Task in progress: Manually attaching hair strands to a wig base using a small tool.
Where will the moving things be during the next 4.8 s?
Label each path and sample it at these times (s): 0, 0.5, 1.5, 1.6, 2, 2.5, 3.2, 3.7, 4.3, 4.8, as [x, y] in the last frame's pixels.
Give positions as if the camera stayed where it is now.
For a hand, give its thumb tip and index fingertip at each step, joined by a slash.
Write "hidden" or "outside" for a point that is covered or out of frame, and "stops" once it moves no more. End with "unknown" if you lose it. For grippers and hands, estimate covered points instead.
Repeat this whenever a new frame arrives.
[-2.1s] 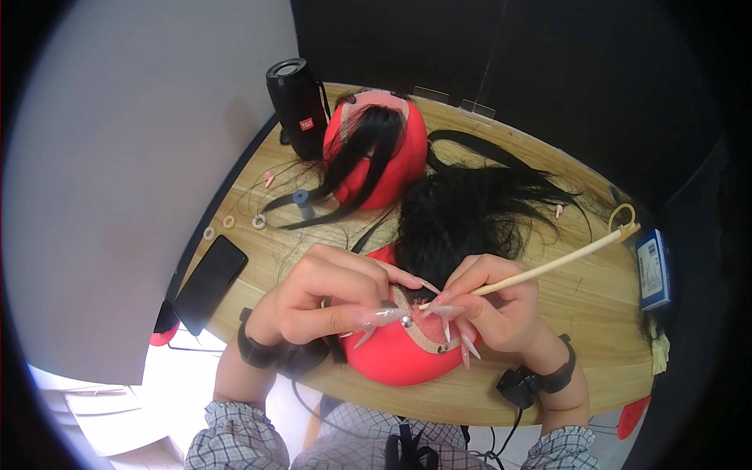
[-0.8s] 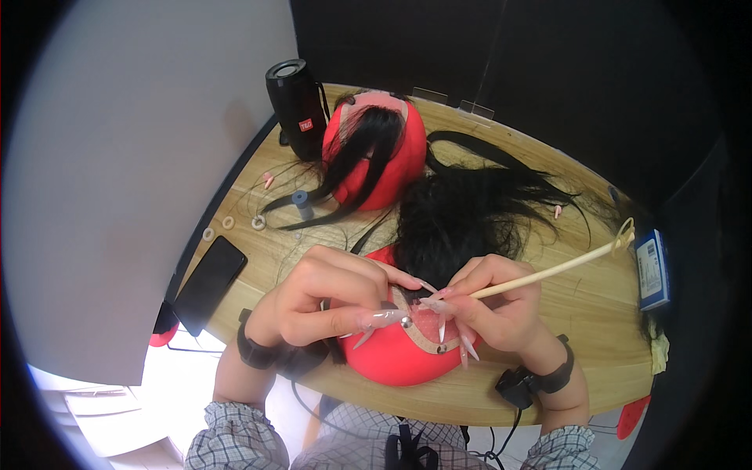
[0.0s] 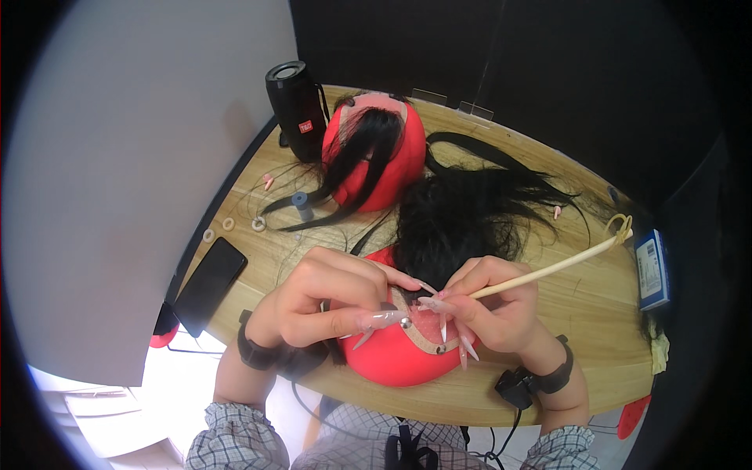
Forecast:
wooden-handled ventilating needle: [529, 277] [522, 261] [505, 234] [497, 233] stops
small bundle of black hair strands: [333, 347] [334, 347] [346, 350] [345, 351] hidden hidden hidden hidden [410, 361] [408, 361]
left hand: [380, 321]/[373, 324] [379, 320]/[372, 323] [379, 314]/[360, 326] [379, 314]/[360, 326] [388, 325]/[390, 317] [376, 343]/[391, 329] [378, 332]/[388, 318] [378, 361]/[386, 360] [410, 366]/[391, 376] [409, 367]/[387, 378]
right hand: [445, 300]/[447, 305] [449, 294]/[452, 297] [464, 255]/[439, 274] [456, 253]/[433, 275] [463, 243]/[439, 280] [464, 236]/[440, 274] [465, 237]/[441, 275] [466, 241]/[444, 277] [455, 246]/[438, 270] [455, 253]/[439, 269]

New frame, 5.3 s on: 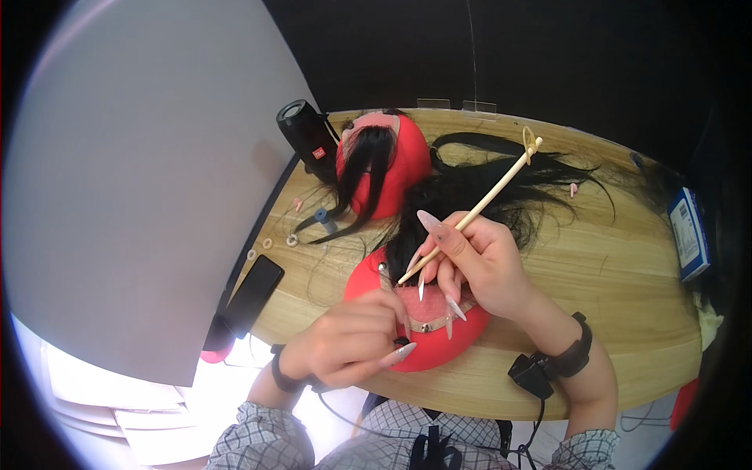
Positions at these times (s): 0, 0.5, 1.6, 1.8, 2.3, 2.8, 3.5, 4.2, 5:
small bundle of black hair strands: [401, 343] [411, 373] stops
left hand: [403, 349]/[382, 356] [411, 381]/[392, 383] [409, 382]/[388, 385] [408, 383]/[389, 385] [409, 383]/[390, 384] [409, 387]/[394, 386] [408, 382]/[391, 383] [409, 386]/[400, 383] [411, 386]/[394, 384]
right hand: [439, 223]/[428, 254] [439, 235]/[429, 262] [434, 248]/[423, 273] [435, 247]/[424, 272] [432, 244]/[415, 257] [436, 247]/[426, 271] [434, 238]/[430, 266] [434, 244]/[422, 270] [428, 240]/[421, 262]

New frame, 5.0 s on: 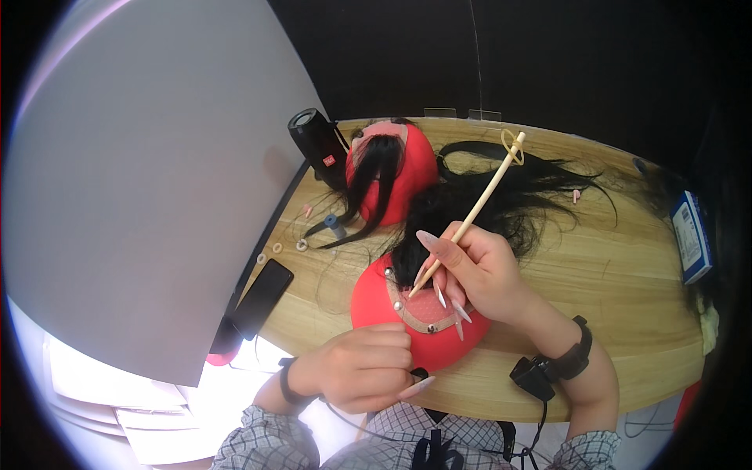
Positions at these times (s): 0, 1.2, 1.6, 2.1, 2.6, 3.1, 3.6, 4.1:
wooden-handled ventilating needle: [471, 216] [480, 222] [471, 221] [477, 218] [516, 225] [487, 213] [520, 195] [561, 186]
small bundle of black hair strands: [418, 374] [417, 368] [415, 370] [420, 369] [383, 367] [349, 364] [287, 336] [255, 292]
left hand: [417, 385]/[401, 383] [415, 380]/[397, 379] [415, 381]/[398, 380] [417, 378]/[400, 378] [387, 337]/[377, 349] [354, 331]/[351, 337] [266, 281]/[279, 304] [224, 231]/[244, 254]
right hand: [435, 244]/[428, 266] [440, 238]/[431, 258] [432, 259]/[429, 266] [433, 254]/[434, 264] [440, 253]/[442, 261] [436, 237]/[432, 247] [497, 187]/[475, 213] [576, 165]/[519, 187]

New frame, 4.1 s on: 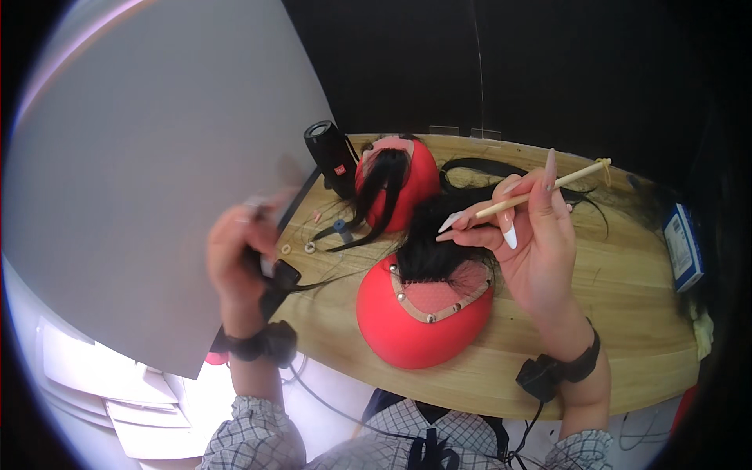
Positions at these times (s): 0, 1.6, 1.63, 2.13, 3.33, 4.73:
wooden-handled ventilating needle: [543, 189] [483, 244] [484, 239] [539, 149] [522, 215] [605, 184]
small bundle of black hair strands: [270, 280] [313, 318] [317, 320] [356, 320] [331, 277] [304, 244]
left hand: [246, 221]/[263, 244] [331, 253]/[328, 286] [339, 262]/[334, 294] [397, 259]/[386, 288] [340, 207]/[348, 238] [260, 186]/[274, 221]
right hand: [556, 172]/[507, 190] [405, 232]/[410, 237] [406, 226]/[410, 233] [481, 99]/[457, 102] [512, 180]/[516, 185] [562, 156]/[549, 155]

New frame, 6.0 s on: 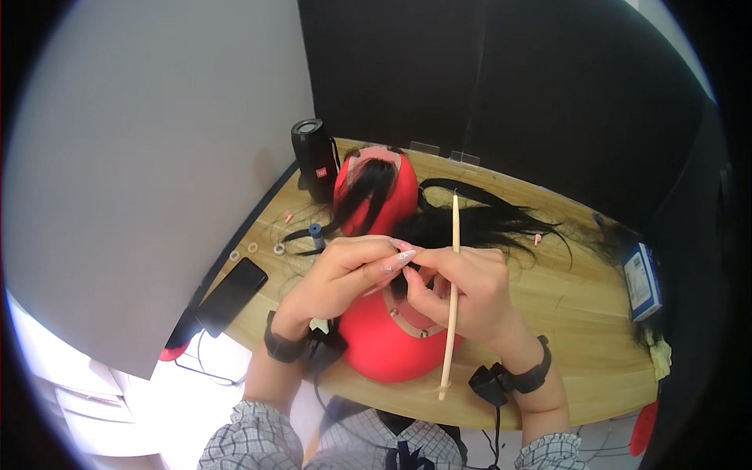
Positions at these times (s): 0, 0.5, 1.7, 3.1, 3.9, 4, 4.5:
wooden-handled ventilating needle: [454, 297] [562, 266] [471, 243] [475, 242] [491, 263] [492, 263] [489, 258]
small bundle of black hair strands: [335, 327] hidden [322, 363] [331, 344] stops
left hand: [397, 260]/[401, 267] [403, 350]/[389, 350] [350, 343]/[335, 350] [365, 318]/[356, 327] [364, 315]/[353, 324] stops
right hand: [415, 274]/[412, 254] [516, 213]/[495, 210] [444, 226]/[426, 233] [422, 274]/[422, 284] [415, 287]/[421, 291] stops

